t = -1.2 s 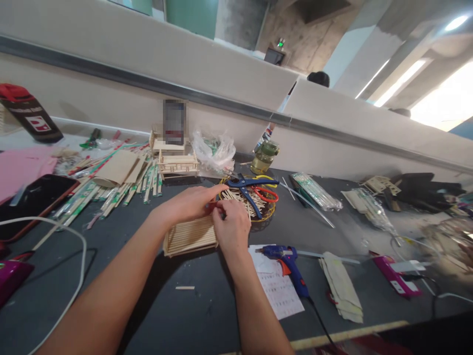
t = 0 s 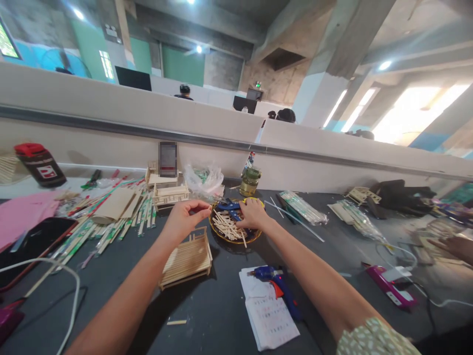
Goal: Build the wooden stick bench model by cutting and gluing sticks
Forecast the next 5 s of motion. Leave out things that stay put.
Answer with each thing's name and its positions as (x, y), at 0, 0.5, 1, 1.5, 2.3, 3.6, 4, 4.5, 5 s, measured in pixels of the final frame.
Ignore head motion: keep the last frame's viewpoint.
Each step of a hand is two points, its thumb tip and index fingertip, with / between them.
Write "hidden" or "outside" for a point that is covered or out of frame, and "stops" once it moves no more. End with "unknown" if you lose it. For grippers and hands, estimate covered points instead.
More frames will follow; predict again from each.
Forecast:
blue-handled cutters: (230, 208) (229, 206) (222, 180) (219, 183) (220, 203) (205, 189) (203, 189) (203, 191) (206, 193)
short wooden stick: (212, 207) (206, 205) (195, 193) hidden hidden (189, 188) (188, 189) (188, 190) (192, 192)
white plastic bag of wrappers: (204, 181) (204, 181) (204, 181) (200, 178) (202, 191) stops
left hand: (211, 213)/(211, 210) (208, 207)/(206, 205) (197, 194)/(196, 195) (197, 201)/(198, 205) (196, 208)/(198, 210) (200, 191)/(200, 188) (198, 193)/(200, 190) (199, 193)/(199, 192) (200, 195)/(199, 196)
right hand: (237, 225)/(241, 203) (236, 224)/(229, 200) (224, 200)/(221, 188) (217, 191)/(212, 184) (221, 209)/(216, 206) (215, 207)/(213, 194) (213, 209)/(210, 195) (213, 211)/(209, 196) (212, 212)/(210, 201)

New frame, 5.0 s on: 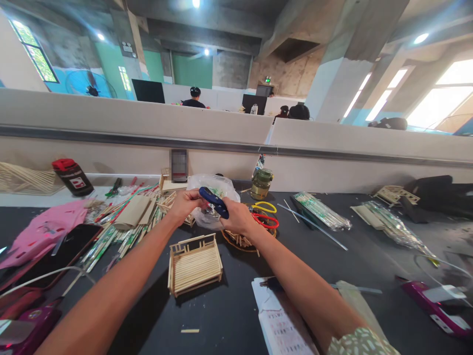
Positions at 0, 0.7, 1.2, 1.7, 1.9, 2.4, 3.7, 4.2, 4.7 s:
blue-handled cutters: (214, 201) (224, 193) (245, 200) (221, 204) (213, 205) (212, 205) (255, 214) (259, 219) (259, 219)
short wooden stick: (201, 199) (203, 196) (203, 196) (204, 201) (197, 202) (196, 202) (195, 202) (189, 236) (213, 243)
left hand: (209, 202)/(208, 203) (207, 199)/(206, 196) (204, 199)/(205, 195) (206, 203)/(207, 199) (206, 206)/(207, 201) (206, 207)/(206, 205) (196, 207)/(196, 199) (189, 246)/(189, 224) (184, 235)/(189, 230)
right hand: (222, 218)/(220, 207) (226, 207)/(229, 200) (247, 213)/(254, 203) (229, 220)/(228, 202) (223, 223)/(221, 204) (222, 223)/(220, 202) (248, 220)/(260, 213) (188, 245)/(186, 242) (214, 246)/(213, 244)

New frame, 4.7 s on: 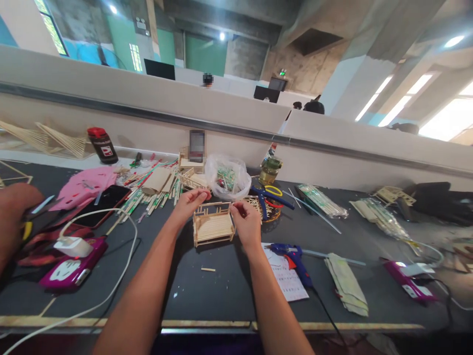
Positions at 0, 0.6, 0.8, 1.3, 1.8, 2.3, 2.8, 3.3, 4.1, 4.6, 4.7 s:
left hand: (209, 194)/(210, 194) (221, 207)/(228, 194) (223, 208)/(232, 196) (225, 206)/(234, 194) (228, 206)/(234, 195) (229, 205)/(238, 194) stops

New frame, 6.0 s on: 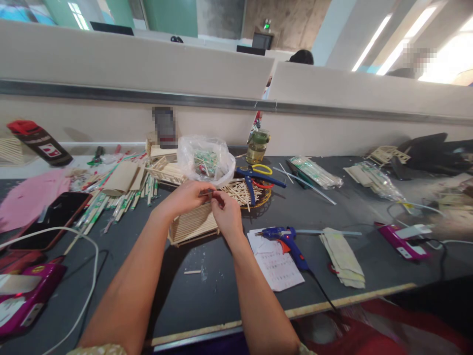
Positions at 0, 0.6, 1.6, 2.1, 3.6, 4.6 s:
left hand: (212, 198)/(218, 196) (212, 198)/(220, 193) (209, 198)/(218, 188) (208, 198)/(219, 190) (207, 200)/(218, 185) (205, 197)/(217, 183)

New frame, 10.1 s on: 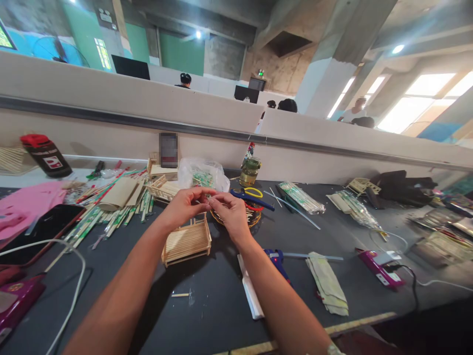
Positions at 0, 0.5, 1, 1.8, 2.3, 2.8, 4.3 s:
blue-handled cutters: (250, 199) (242, 200) (251, 192) (217, 205) (219, 206) (221, 207) (218, 202)
short wooden stick: (208, 200) (203, 190) (204, 193) (202, 195) (204, 196) (208, 201) (204, 194)
left hand: (214, 207)/(216, 195) (209, 195)/(205, 194) (209, 197)/(206, 195) (215, 204)/(212, 202) (216, 205)/(215, 206) (217, 207)/(216, 206) (216, 203)/(213, 198)
right hand: (214, 200)/(211, 201) (236, 216)/(249, 193) (248, 205)/(251, 192) (222, 225)/(224, 202) (224, 226)/(224, 202) (226, 223)/(222, 206) (221, 217)/(223, 197)

